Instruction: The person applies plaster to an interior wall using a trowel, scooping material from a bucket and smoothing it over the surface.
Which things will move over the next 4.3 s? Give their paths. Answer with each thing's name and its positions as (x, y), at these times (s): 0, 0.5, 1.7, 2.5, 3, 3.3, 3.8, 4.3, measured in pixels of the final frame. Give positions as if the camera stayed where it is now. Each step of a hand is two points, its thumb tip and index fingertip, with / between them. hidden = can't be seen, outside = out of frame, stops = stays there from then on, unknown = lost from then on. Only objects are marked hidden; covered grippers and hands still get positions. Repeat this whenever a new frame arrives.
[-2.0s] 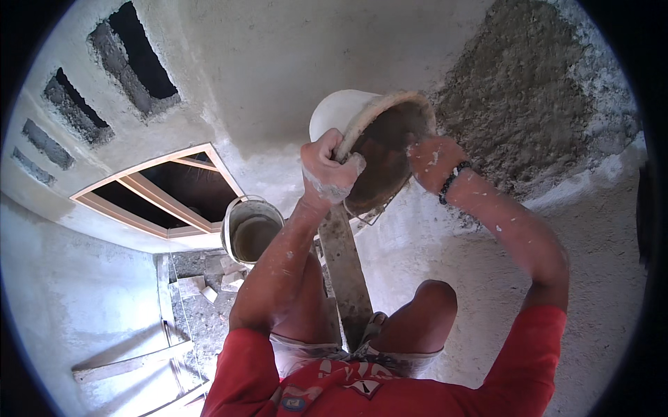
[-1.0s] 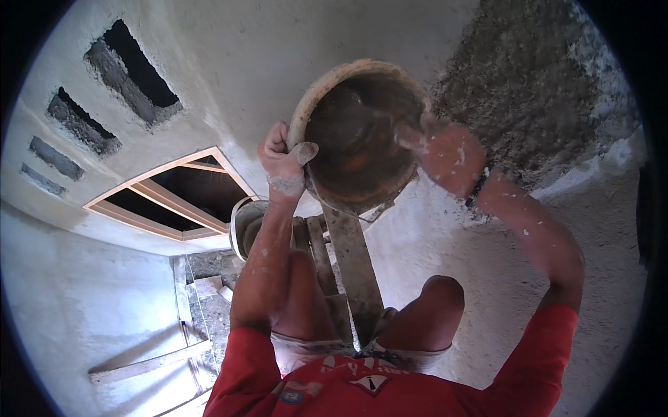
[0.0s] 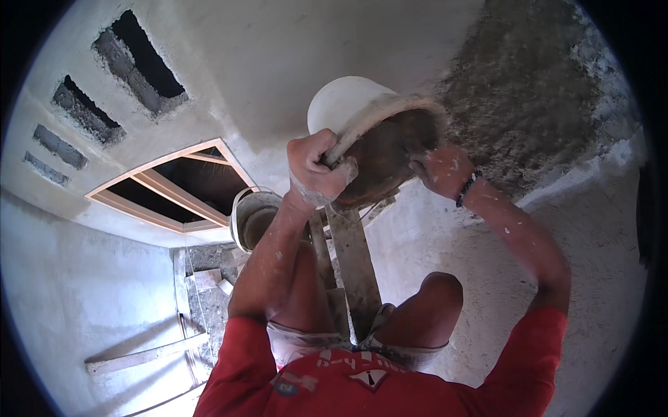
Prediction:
plain white plaster-caked bucket: (376, 141) (368, 148) (360, 146) (194, 133) (175, 312) (185, 363) (231, 345) (231, 345)
pointed metal trowel with wooden handle: (413, 149) (394, 200) (551, 86) (435, 194) (407, 173) (384, 187) (371, 211) (374, 219)
left hand: (348, 162)/(323, 161) (348, 153)/(324, 153) (330, 132)/(324, 136) (178, 139)/(185, 137) (166, 330)/(163, 332) (170, 379)/(164, 381) (208, 307)/(191, 299) (257, 305)/(242, 291)
right hand: (418, 167)/(422, 166) (395, 208)/(391, 201) (563, 120)/(564, 110) (457, 186)/(452, 186) (436, 178)/(429, 177) (403, 196)/(401, 197) (394, 219)/(390, 212) (395, 224)/(391, 219)

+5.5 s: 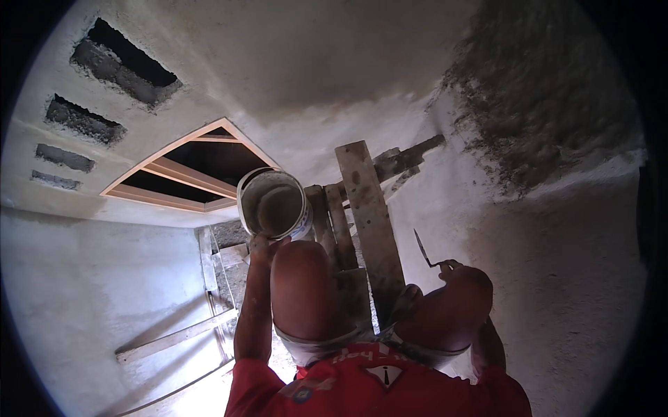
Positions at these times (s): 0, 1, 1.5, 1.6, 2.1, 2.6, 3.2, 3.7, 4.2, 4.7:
pointed metal trowel with wooden handle: (428, 259) (434, 275) (432, 263) (440, 248) (471, 229) (484, 158) (495, 171) (466, 167) (468, 142) (480, 143)
white bucket with blue lettering: (274, 205) (350, 144) stops
left hand: (286, 239)/(276, 233) (355, 165)/(346, 164) (344, 172)/(332, 173) (330, 196)/(314, 184) (310, 248)/(292, 227) stops
right hand: (441, 266)/(445, 262) (442, 279)/(448, 276) (439, 278)/(446, 272) (443, 269)/(451, 263) (463, 241)/(467, 240) (476, 184)/(485, 177) (483, 194)/(491, 190) (460, 180)/(465, 176) (460, 156)/(466, 157) (463, 158)/(468, 158)

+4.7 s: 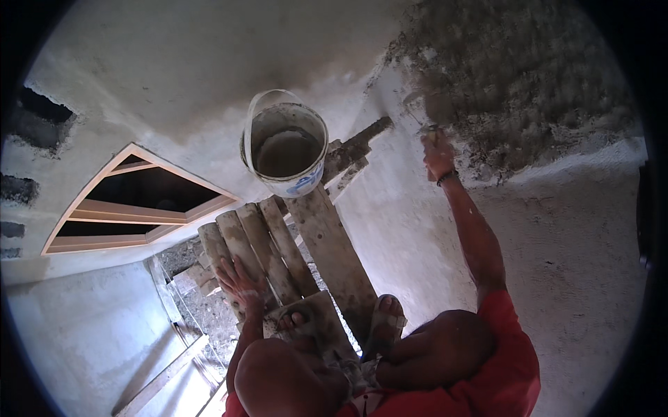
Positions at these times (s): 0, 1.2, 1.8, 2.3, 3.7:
pointed metal trowel with wooden handle: (436, 120) (406, 104) (411, 70) (410, 98) (429, 200)
right hand: (419, 139)/(422, 139) (399, 119)/(400, 120) (395, 89)/(403, 88) (399, 119)/(405, 118) (421, 215)/(425, 211)

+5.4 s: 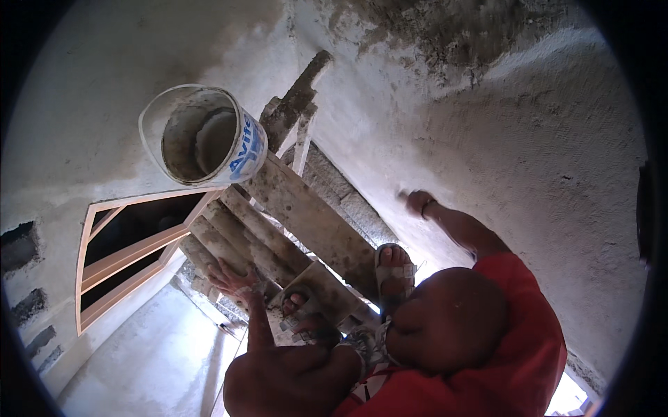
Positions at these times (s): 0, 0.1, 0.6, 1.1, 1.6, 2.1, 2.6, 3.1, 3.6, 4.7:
pointed metal trowel with wooden handle: (404, 195) (411, 177) (418, 178) (424, 186) (393, 212) (458, 247) (543, 287) (579, 327) (598, 338) (607, 330)
left hand: (248, 266)/(218, 260) (249, 265)/(218, 259) (247, 266)/(217, 260) (247, 264)/(218, 258) (250, 265)/(220, 260) (240, 338)/(219, 327) outside/(239, 411) unknown
right hand: (405, 204)/(400, 197) (412, 194)/(412, 188) (417, 199)/(421, 194) (419, 204)/(421, 199) (401, 223)/(407, 224) (468, 268)/(471, 263) (542, 309)/(546, 315) (565, 349)/(567, 363) (587, 318)/(585, 338) (608, 317)/(601, 340)

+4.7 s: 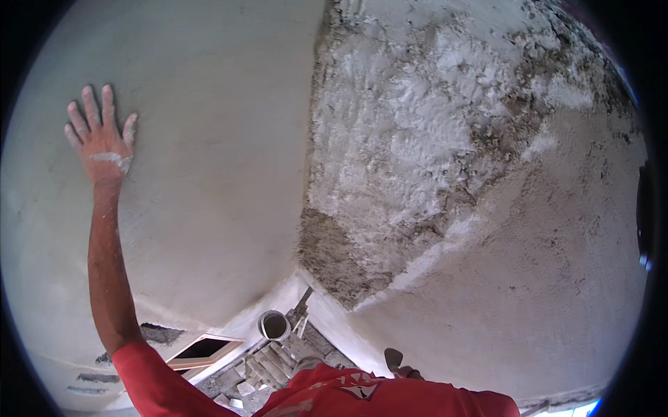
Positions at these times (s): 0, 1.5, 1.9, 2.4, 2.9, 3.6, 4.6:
pointed metal trowel with wooden handle: (395, 366) (359, 282) (398, 78) (394, 81) (333, 70) (331, 70) (326, 63)
right hand: (389, 361)/(392, 369) (355, 304)/(360, 303) (347, 113)/(357, 108) (321, 95)/(337, 89) (310, 101)/(320, 95) (306, 102)/(318, 98) (299, 92)/(314, 87)

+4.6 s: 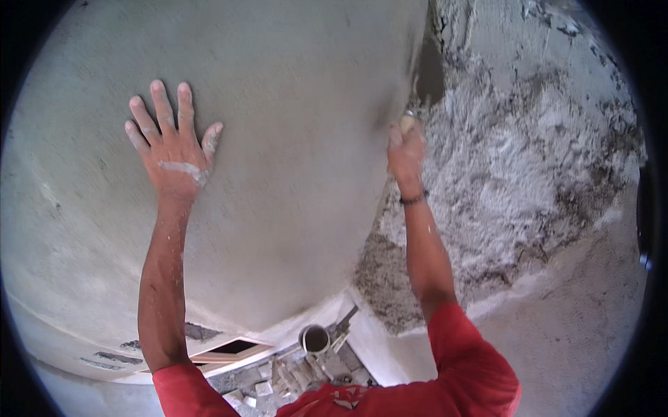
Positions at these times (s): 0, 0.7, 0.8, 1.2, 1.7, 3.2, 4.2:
pointed metal trowel with wooden handle: (425, 94) (432, 92) (465, 111) (490, 128) (423, 106) (381, 333) (411, 399)
right hand: (396, 121)/(410, 117) (397, 119)/(411, 116) (401, 121)/(416, 119) (412, 126)/(424, 123) (402, 131)/(415, 126) (378, 352)/(381, 346) (402, 406)/(400, 409)

